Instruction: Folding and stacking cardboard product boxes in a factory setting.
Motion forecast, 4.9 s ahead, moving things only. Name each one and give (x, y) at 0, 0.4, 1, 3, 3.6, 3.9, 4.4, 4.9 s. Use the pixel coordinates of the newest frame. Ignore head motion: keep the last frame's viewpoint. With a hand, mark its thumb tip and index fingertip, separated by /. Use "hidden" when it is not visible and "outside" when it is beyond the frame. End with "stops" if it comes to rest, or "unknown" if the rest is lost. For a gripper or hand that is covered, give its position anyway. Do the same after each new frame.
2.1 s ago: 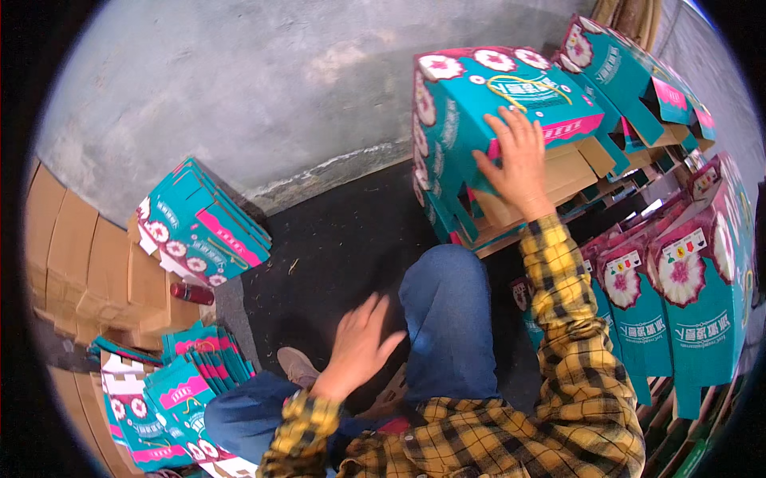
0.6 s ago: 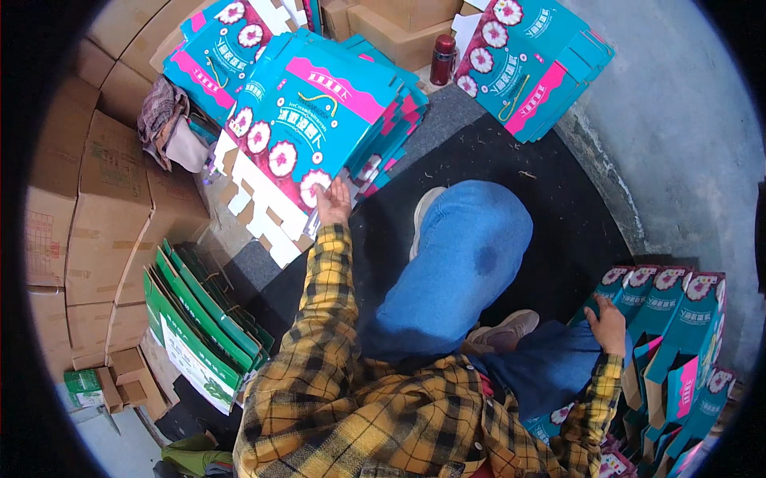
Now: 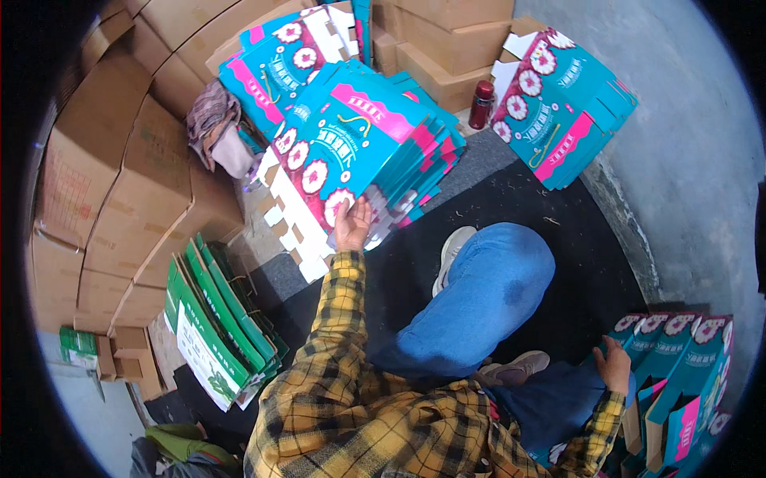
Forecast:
teal and pink cardboard gift box: (335, 155) (337, 162) (337, 169) (593, 294) (593, 234) (605, 304) (600, 301) (579, 291)
left hand: (345, 197)/(349, 198) (350, 203)/(353, 201) (361, 208)/(365, 204) (525, 340)/(545, 321) (548, 225)/(544, 172) (524, 308)/(536, 262) (549, 303)/(558, 278) (558, 295)/(574, 272)
right hand: (598, 348)/(607, 334) (596, 342)/(605, 326) (576, 303)/(579, 289) (627, 316)/(620, 307) (644, 277)/(643, 270) (640, 284)/(641, 284) (614, 269)/(620, 262) (599, 289)/(617, 262)

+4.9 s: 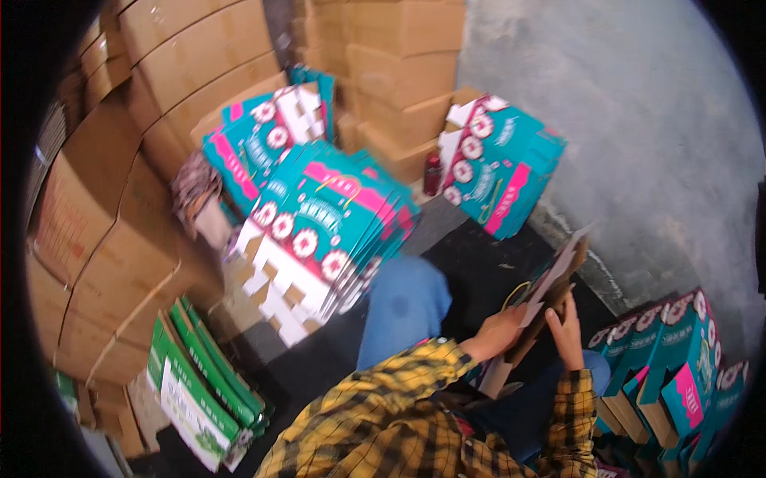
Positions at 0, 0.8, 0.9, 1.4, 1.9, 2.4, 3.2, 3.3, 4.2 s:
teal and pink cardboard gift box: (533, 311) (554, 312) (553, 311) (556, 313) (559, 313) (548, 311) (544, 315) (545, 315) (542, 307)
left hand: (519, 322)/(529, 300) (535, 329)/(538, 306) (536, 328)/(539, 303) (544, 328)/(551, 302) (502, 322)/(542, 298) (495, 341)/(528, 317) (503, 361)/(508, 342) (500, 364)/(509, 343) (494, 338)/(510, 328)
right hand: (552, 307)/(566, 283) (587, 312)/(582, 309) (586, 312)/(580, 310) (586, 314)/(576, 311) (597, 301)/(587, 303) (584, 289)/(583, 289) (585, 282)/(595, 262) (587, 284)/(590, 266) (592, 303)/(591, 303)

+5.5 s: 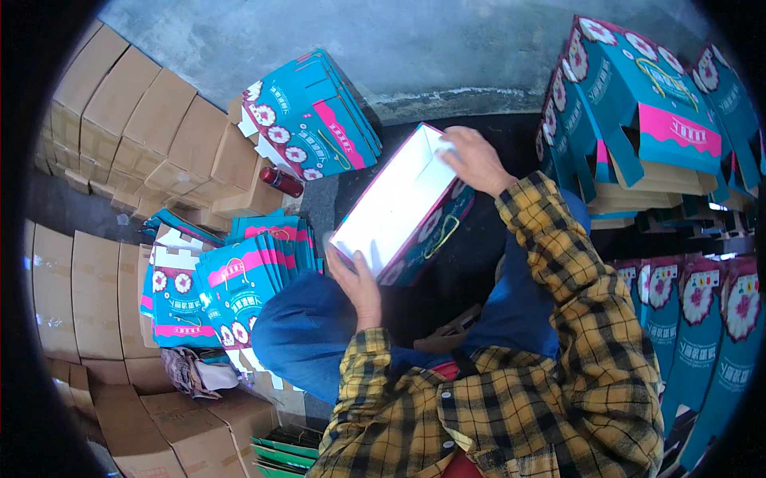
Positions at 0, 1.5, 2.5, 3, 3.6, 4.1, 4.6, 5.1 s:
teal and pink cardboard gift box: (405, 206) (418, 212) (428, 224) stops
left hand: (357, 251)/(329, 243) (349, 262)/(355, 251) (364, 248)/(366, 244) (365, 247)/(367, 243) (363, 247)/(369, 244) (351, 254)/(362, 249) (363, 249)/(371, 245) (387, 260)/(360, 242)
right hand: (440, 151)/(446, 135) (467, 142)/(460, 155) (472, 187)/(483, 183) (479, 186)/(484, 186) (454, 145)/(479, 172) (469, 193)/(470, 158) (474, 197)/(467, 160) (467, 185)/(482, 158)

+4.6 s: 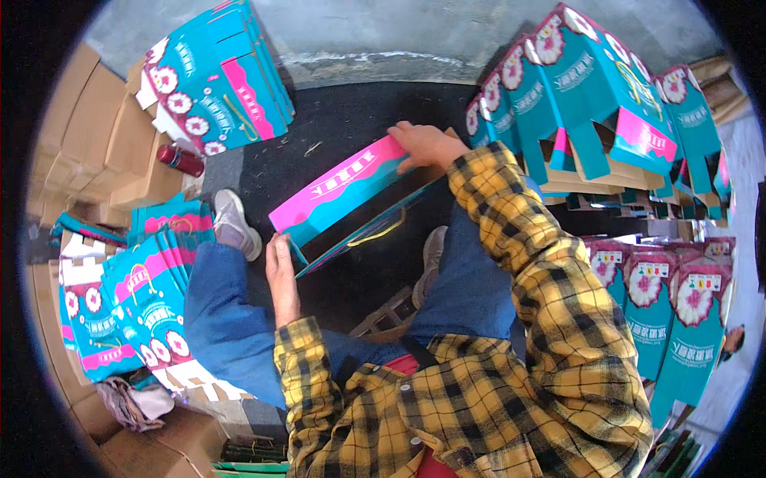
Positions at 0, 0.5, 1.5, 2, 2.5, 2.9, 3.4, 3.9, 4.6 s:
teal and pink cardboard gift box: (353, 203) (351, 202) (356, 192) (360, 105) (629, 60) (635, 72) stops
left hand: (281, 237)/(288, 231) (306, 246)/(273, 227) (317, 237)/(308, 233) (323, 222)/(297, 202) (585, 88)/(574, 42) (628, 109)/(616, 54) (518, 139)/(519, 83) (256, 279)/(219, 266) (203, 390)/(203, 374)
right hand: (402, 169)/(395, 128) (396, 156)/(413, 126) (389, 162)/(412, 142) (487, 124)/(531, 59) (706, 167)/(724, 173) (697, 155)/(706, 169) (663, 177)/(687, 168) (440, 188)/(444, 167) (410, 224)/(412, 208)

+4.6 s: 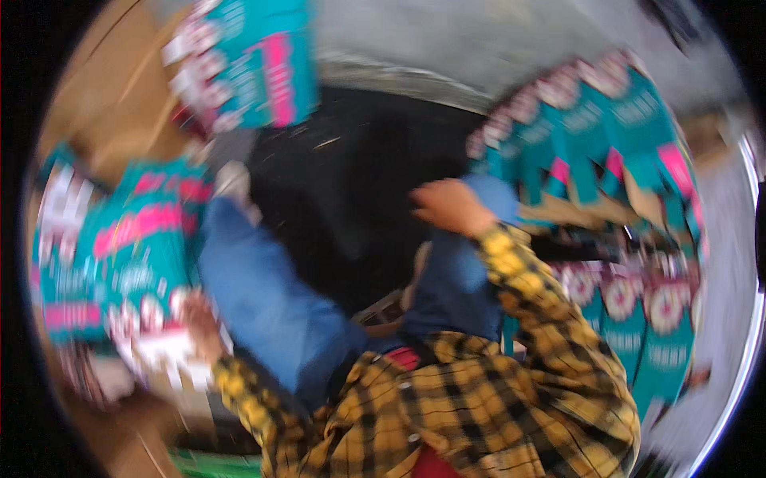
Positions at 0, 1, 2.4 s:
left hand: (182, 305)/(188, 291) (347, 216)/(329, 205) (288, 205)/(281, 193)
right hand: (418, 210)/(424, 198) (559, 307)/(542, 312) (575, 315)/(569, 314)

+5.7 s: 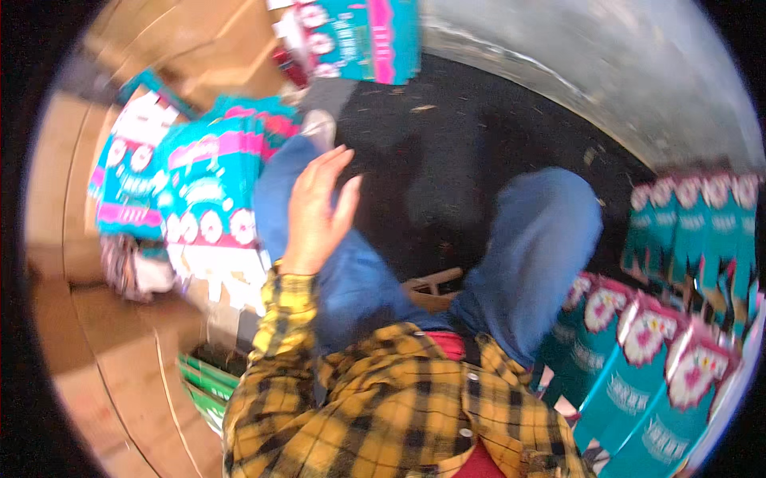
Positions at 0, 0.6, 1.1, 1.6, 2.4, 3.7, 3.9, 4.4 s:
teal and pink cardboard gift box: (209, 209) (205, 222) (211, 219) (186, 226) (375, 55) (421, 127) (448, 127) (491, 103)
left hand: (349, 180)/(345, 155) (257, 235)/(263, 230) (250, 243)/(257, 234) (214, 249)/(220, 241) (261, 97)/(257, 83) (467, 175)/(425, 117) (440, 153)/(418, 103) (420, 179)/(455, 137)

